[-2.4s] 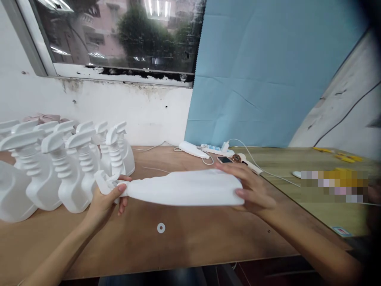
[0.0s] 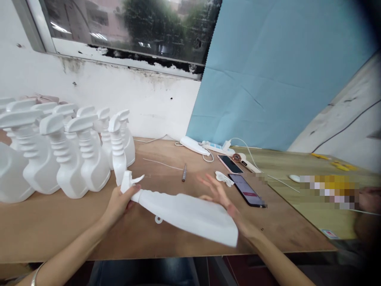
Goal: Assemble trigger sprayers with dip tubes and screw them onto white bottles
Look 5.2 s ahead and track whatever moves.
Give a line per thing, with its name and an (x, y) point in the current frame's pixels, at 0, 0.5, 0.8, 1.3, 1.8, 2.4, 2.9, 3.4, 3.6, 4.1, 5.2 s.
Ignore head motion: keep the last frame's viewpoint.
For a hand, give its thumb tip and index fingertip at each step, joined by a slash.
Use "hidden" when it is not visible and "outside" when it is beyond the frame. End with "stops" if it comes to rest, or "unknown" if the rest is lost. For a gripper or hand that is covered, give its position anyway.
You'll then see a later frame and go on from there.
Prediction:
white trigger sprayer head: (130, 184) (132, 183) (145, 170) (220, 115) (162, 158) (150, 171) (176, 176) (212, 151) (196, 145) (147, 126) (144, 124)
white plastic bottle: (192, 215) (195, 200) (185, 193) (220, 167) (202, 185) (200, 189) (201, 193) (184, 184) (177, 179) (147, 159) (144, 157)
white ring gasket: (158, 219) (158, 219) (158, 219) (158, 219) (158, 219) (158, 219) (158, 219) (158, 219) (158, 219) (158, 219) (157, 206)
white trigger sprayer head: (224, 179) (224, 179) (224, 179) (224, 179) (224, 179) (224, 179) (224, 179) (224, 179) (224, 179) (224, 179) (200, 188)
left hand: (141, 186)/(132, 201) (143, 182)/(137, 198) (151, 173)/(143, 182) (145, 153)/(147, 146) (148, 166)/(152, 160) (149, 170)/(145, 184) (177, 180)/(167, 193) (189, 202)/(176, 165) (182, 192)/(175, 165) (156, 172)/(143, 152) (159, 209)/(167, 208)

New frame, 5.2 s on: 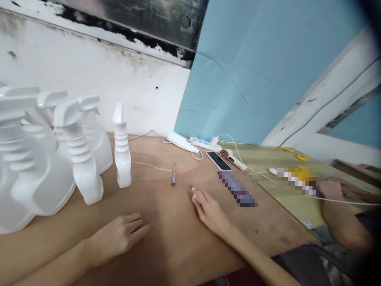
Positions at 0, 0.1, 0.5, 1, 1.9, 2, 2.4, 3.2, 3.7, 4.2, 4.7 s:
white ring gasket: (140, 229) (139, 227) (130, 209) (131, 209) (133, 208) (133, 209) (133, 209) hidden hidden hidden hidden
white trigger sprayer head: (195, 196) (176, 212) (124, 212) (124, 214) (131, 208) (132, 210) (133, 214) (120, 222) (118, 219) stops
translucent dip tube: (152, 166) (152, 166) (152, 166) (152, 166) (152, 166) (152, 166) (152, 166) (149, 166) (168, 151) (159, 158) (154, 163)
left hand: (143, 232)/(154, 228) (139, 223)/(152, 219) (128, 203)/(136, 199) (132, 204)/(128, 209) (135, 215)/(133, 212) (135, 216)/(134, 212) (135, 216)/(135, 212) (134, 214)/(135, 209) (134, 215)/(137, 206) stops
right hand: (196, 201)/(190, 191) (178, 215)/(174, 206) (133, 194)/(131, 204) (134, 195)/(128, 201) (136, 222)/(134, 214) (137, 219)/(135, 214) (140, 214)/(138, 215) (162, 169)/(162, 170) (153, 171)/(151, 169) (137, 197)/(136, 200) (134, 200)/(136, 206)

